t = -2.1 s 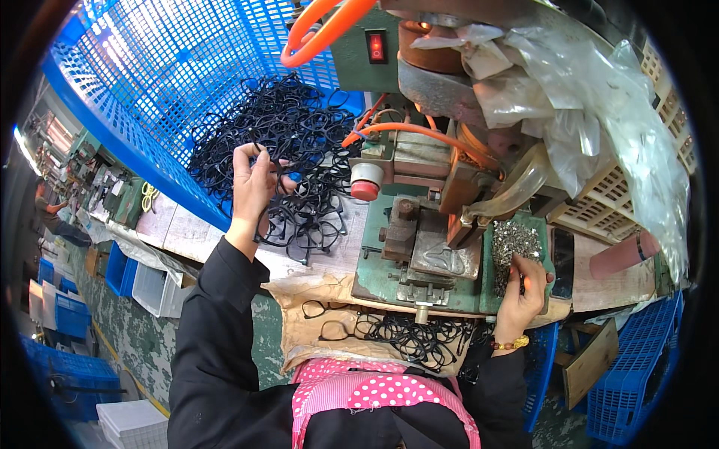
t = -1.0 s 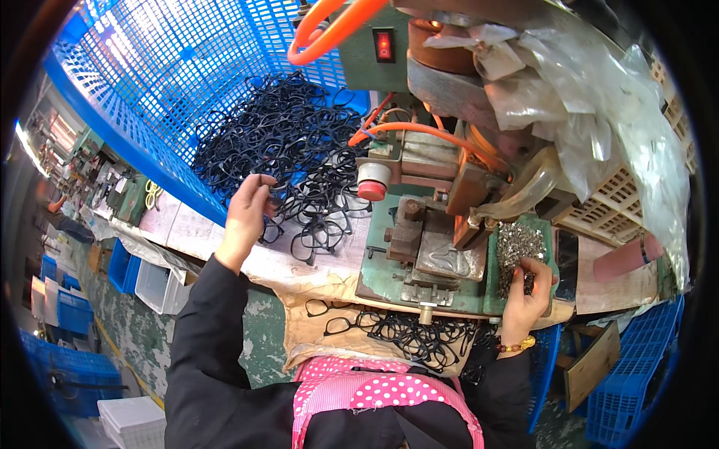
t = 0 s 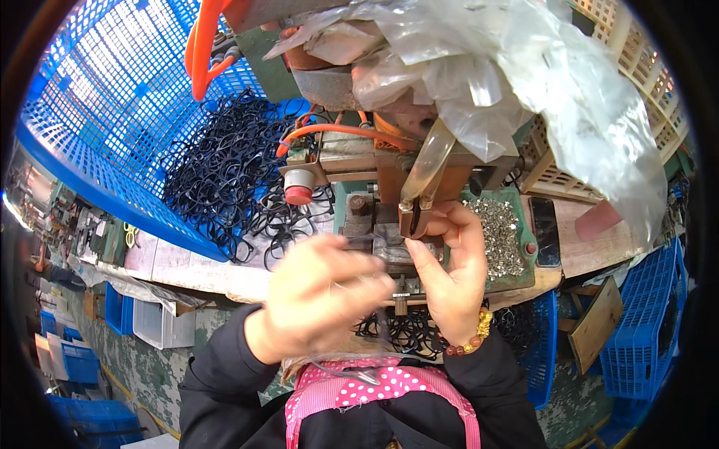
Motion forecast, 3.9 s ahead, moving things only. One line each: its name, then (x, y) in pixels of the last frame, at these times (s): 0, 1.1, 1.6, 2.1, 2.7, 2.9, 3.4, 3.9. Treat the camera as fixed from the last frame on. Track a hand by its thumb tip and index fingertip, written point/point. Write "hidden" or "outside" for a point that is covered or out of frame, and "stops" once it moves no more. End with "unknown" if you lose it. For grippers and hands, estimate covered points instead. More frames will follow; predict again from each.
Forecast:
black eyeglass frame: (362, 323) (400, 309) (400, 309) (400, 309) hidden hidden hidden hidden
black eyeglass frame: hidden hidden (239, 240) (267, 258) (277, 227) (279, 223) (396, 314) (393, 311)
left hand: (362, 294)/(376, 276) (267, 215)/(272, 200) (254, 240)/(249, 241) (270, 245)/(279, 245) (276, 206)/(313, 207) (278, 204)/(315, 208) (413, 306)/(419, 331) (407, 294)/(414, 321)
right hand: (411, 243)/(435, 203) (484, 249)/(483, 242) (490, 251)/(489, 243) (480, 249)/(481, 241) (404, 245)/(429, 217) (402, 242)/(426, 212) (441, 248)/(458, 214) (483, 254)/(492, 239)

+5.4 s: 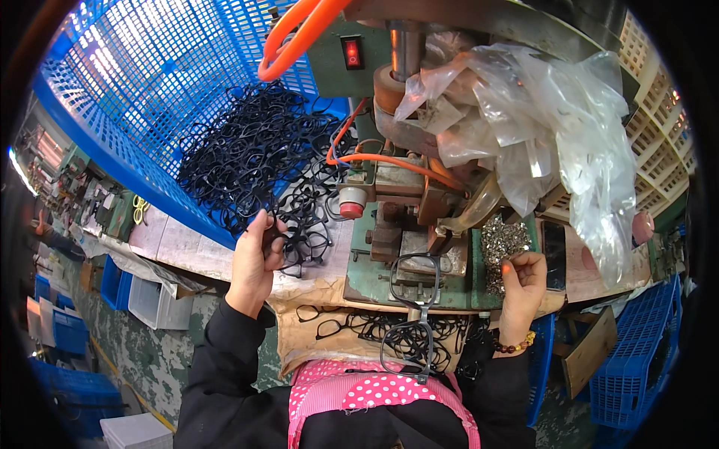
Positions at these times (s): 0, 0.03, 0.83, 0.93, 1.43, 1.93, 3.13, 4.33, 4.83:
black eyeglass frame: (273, 238) (273, 240) (282, 244) (300, 243) (328, 211) (328, 211) (333, 210) (415, 315) (415, 314)
left hand: (257, 209)/(275, 228) (262, 214)/(277, 231) (285, 233)/(300, 242) (308, 241)/(315, 236) (340, 215)/(344, 212) (341, 218)/(342, 215) (352, 213)/(355, 209) (413, 322)/(439, 302) (302, 213)/(297, 210)
right hand: (508, 263)/(514, 263) (510, 263)/(516, 261) (495, 265)/(501, 258) (484, 259)/(487, 257) (444, 257)/(450, 252) (436, 254)/(457, 223) (437, 247)/(460, 204) (493, 279)/(504, 262) (500, 260)/(500, 250)

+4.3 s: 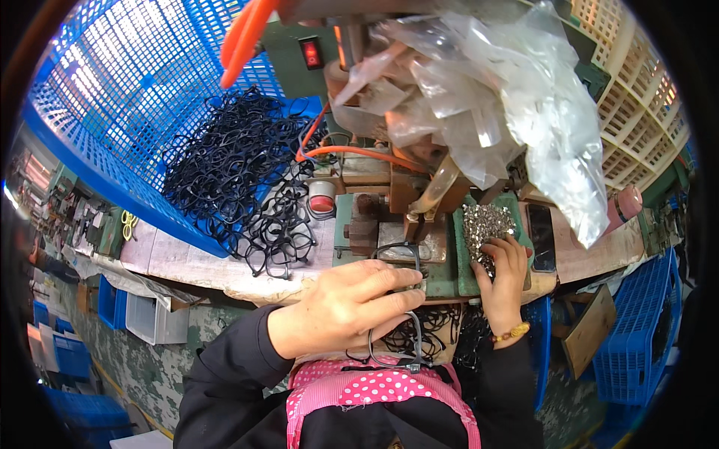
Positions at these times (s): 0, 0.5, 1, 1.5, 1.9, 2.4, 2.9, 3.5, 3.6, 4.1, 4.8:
black eyeglass frame: hidden hidden (248, 247) (286, 268) (281, 220) (394, 304) (400, 308) (405, 306) (405, 306) (405, 306) hidden
left hand: (398, 313)/(421, 291) (284, 216)/(279, 213) (240, 226)/(253, 221) (302, 264)/(326, 254) (310, 213)/(313, 202) (408, 294)/(424, 326) (411, 293)/(424, 325) (253, 196)/(245, 194) (242, 185)/(237, 187) (265, 203)/(267, 200) (289, 230)/(295, 229)
right hand: (479, 265)/(489, 247) (484, 245)/(484, 236) (487, 251)/(487, 243) (459, 248)/(462, 238) (409, 240)/(432, 211) (480, 240)/(488, 215) (481, 254)/(488, 251) (495, 248)/(494, 243) (496, 250)/(495, 243) (499, 254)/(500, 244) (460, 253)/(465, 243)

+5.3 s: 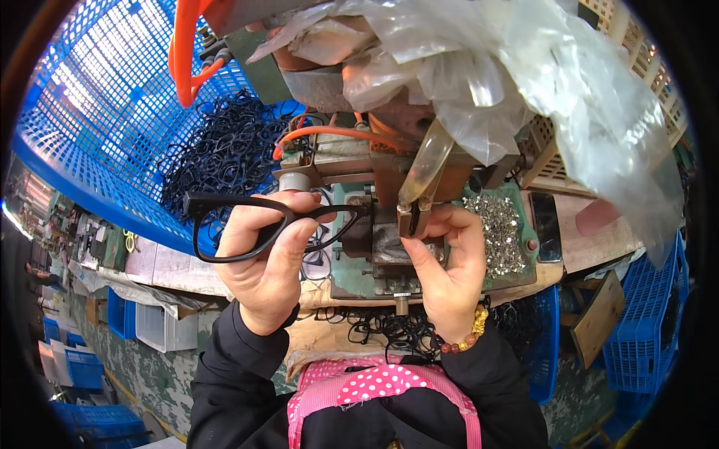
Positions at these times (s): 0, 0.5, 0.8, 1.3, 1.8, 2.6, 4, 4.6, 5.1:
black eyeglass frame: (275, 222) (396, 308) (394, 310) (397, 309) (397, 309) (397, 309) hidden hidden hidden
black eyeglass frame: hidden hidden hidden hidden hidden (281, 248) (394, 308) stops
left hand: (304, 229)/(284, 215) (397, 317)/(416, 302) (396, 320)/(420, 296) (321, 258)/(327, 239) (276, 194)/(273, 190) (280, 229)/(302, 248) (407, 296)/(421, 333) (292, 262)/(287, 244) (274, 261)/(279, 252)
right hand: (405, 244)/(428, 216) (449, 243)/(461, 210) (510, 243)/(516, 224) (484, 242)/(488, 238) (495, 240)/(494, 234) (478, 243)/(477, 233) (490, 249)/(500, 231) (493, 241)/(490, 233) (496, 244)/(495, 231)

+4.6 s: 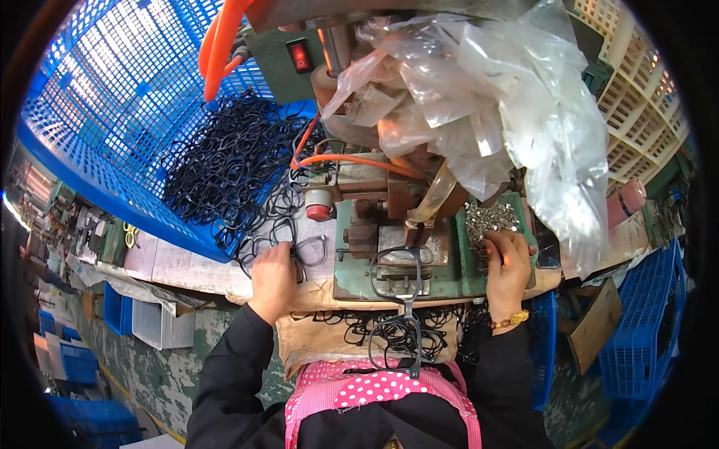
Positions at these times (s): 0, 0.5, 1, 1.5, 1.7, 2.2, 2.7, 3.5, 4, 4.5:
black eyeglass frame: hidden (270, 257) (283, 279) (283, 214) (282, 215) (290, 204) (394, 308) (401, 307) stops
left hand: (292, 262)/(289, 244) (276, 261)/(281, 252) (293, 280)/(297, 269) (305, 226)/(295, 209) (306, 223)/(298, 205) (316, 218)/(313, 196) (393, 317)/(415, 302) (300, 202)/(283, 183) (285, 226)/(280, 233) (304, 251)/(300, 251)
right hand: (492, 245)/(490, 237) (496, 248)/(495, 236) (475, 254)/(480, 245) (415, 249)/(432, 227) (410, 245)/(435, 219) (414, 239)/(436, 207) (520, 234)/(533, 215) (488, 248)/(491, 245) (553, 411)/(553, 397) unknown

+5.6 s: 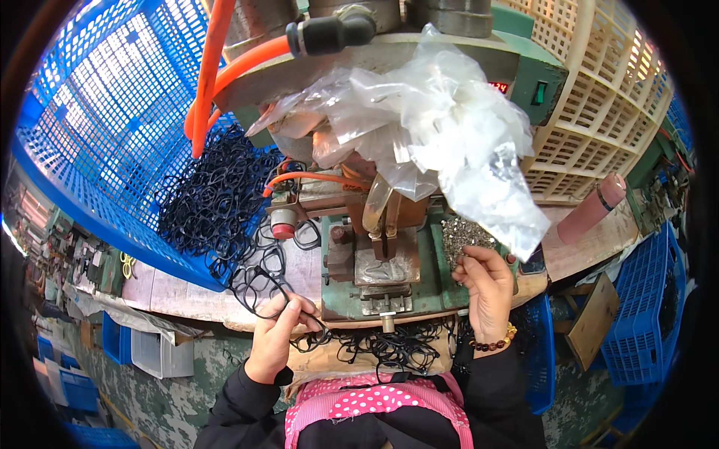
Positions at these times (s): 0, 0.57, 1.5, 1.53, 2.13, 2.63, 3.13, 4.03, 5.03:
black eyeglass frame: (281, 305) (285, 303) (264, 258) (266, 256) (374, 326) (380, 324) (377, 325) (377, 325) hidden
black eyeglass frame: hidden hidden hidden hidden (261, 297) (261, 297) (268, 282) (282, 299) (375, 338)
left hand: (295, 302)/(307, 311) (296, 292)/(309, 292) (277, 239)/(307, 240) (278, 240)/(308, 241) (391, 315)/(401, 342) (386, 314)/(402, 340) (267, 275)/(265, 268) (279, 282)/(298, 288) (382, 315)/(397, 340)
right hand: (468, 260)/(465, 248) (427, 268)/(436, 257) (383, 262)/(401, 231) (383, 261)/(402, 229) (496, 251)/(505, 231) (462, 270)/(469, 259) (469, 266)/(471, 258) (426, 269)/(430, 261) (410, 260)/(424, 223)

